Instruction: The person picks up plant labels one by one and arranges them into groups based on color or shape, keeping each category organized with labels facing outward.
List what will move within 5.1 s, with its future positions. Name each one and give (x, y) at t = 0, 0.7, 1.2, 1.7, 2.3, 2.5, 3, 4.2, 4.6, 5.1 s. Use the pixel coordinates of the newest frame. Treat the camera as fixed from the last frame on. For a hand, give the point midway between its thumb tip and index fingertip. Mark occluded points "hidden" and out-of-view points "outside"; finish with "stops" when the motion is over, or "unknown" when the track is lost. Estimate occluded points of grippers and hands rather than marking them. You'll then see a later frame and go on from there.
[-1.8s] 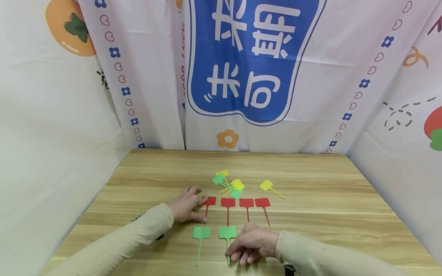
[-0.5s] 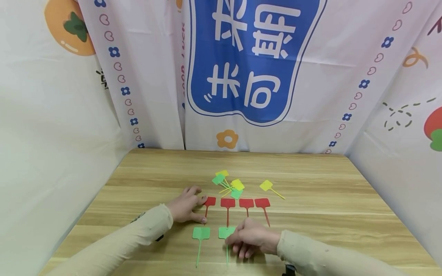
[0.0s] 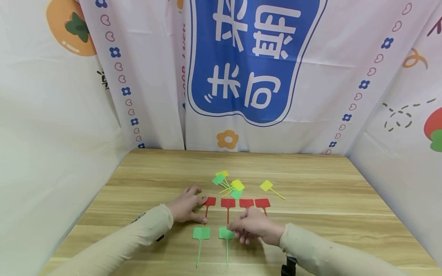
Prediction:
green plant label: (220, 180) (220, 180) (220, 180) (220, 180) (220, 180) (220, 180) (220, 180) (222, 174) (225, 169) (232, 169)
right hand: (224, 229) (240, 182) (235, 184) (230, 187) (228, 192) (228, 191) (228, 192) (227, 187) (228, 185) (231, 184)

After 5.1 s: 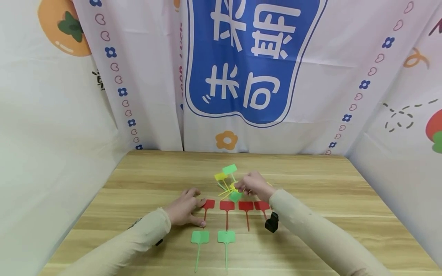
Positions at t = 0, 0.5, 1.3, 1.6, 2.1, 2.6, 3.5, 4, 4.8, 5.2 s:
green plant label: (231, 171) (224, 176) (236, 173) (246, 170) (256, 189) (254, 216) (251, 241) (250, 242) (248, 239) (248, 238)
right hand: (229, 187) (229, 188) (238, 189) (242, 194) (245, 215) (249, 248) (249, 270) (249, 271) (246, 267) (244, 264)

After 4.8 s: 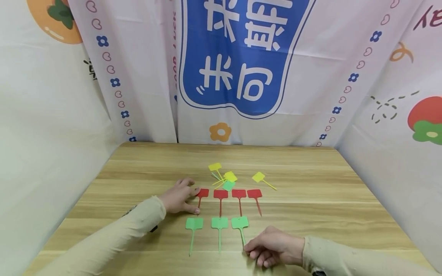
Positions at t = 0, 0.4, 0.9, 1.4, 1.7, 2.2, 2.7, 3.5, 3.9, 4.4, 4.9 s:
right hand: (239, 251) (237, 249) (236, 246) (237, 247) (239, 244) (239, 230) (236, 197) (209, 170) (203, 175) (206, 176) (207, 171)

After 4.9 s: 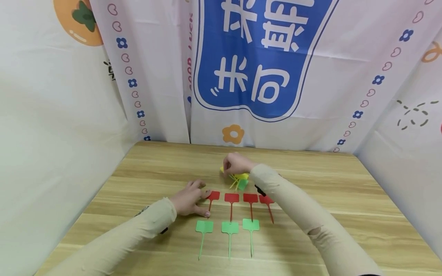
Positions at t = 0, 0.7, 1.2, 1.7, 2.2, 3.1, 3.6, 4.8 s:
green plant label: (242, 184) (239, 179) (238, 179) (235, 177) (234, 175) (237, 171) (245, 154) (262, 157)
right hand: (219, 172) (225, 165) (231, 165) (235, 166) (238, 164) (244, 169) (251, 161) (255, 173)

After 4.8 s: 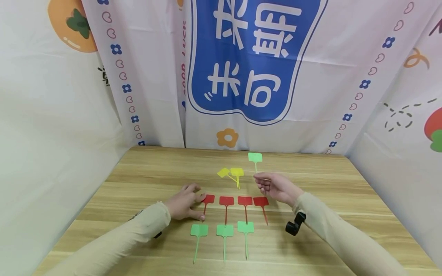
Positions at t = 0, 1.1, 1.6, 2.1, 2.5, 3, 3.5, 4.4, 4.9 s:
green plant label: (256, 159) (271, 213) (269, 231) stops
right hand: (248, 176) (266, 236) (267, 256) (267, 259) (267, 256) (273, 223) (259, 208) stops

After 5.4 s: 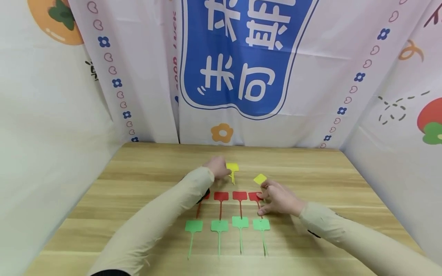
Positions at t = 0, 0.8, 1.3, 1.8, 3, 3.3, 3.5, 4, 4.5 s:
yellow plant label: (233, 169) (233, 169) (233, 169) (234, 169) (233, 167) (234, 167) (233, 166) (224, 160) (206, 162)
left hand: (221, 174) (224, 171) (225, 173) (225, 174) (226, 176) (226, 175) (225, 174) (214, 171) (198, 171)

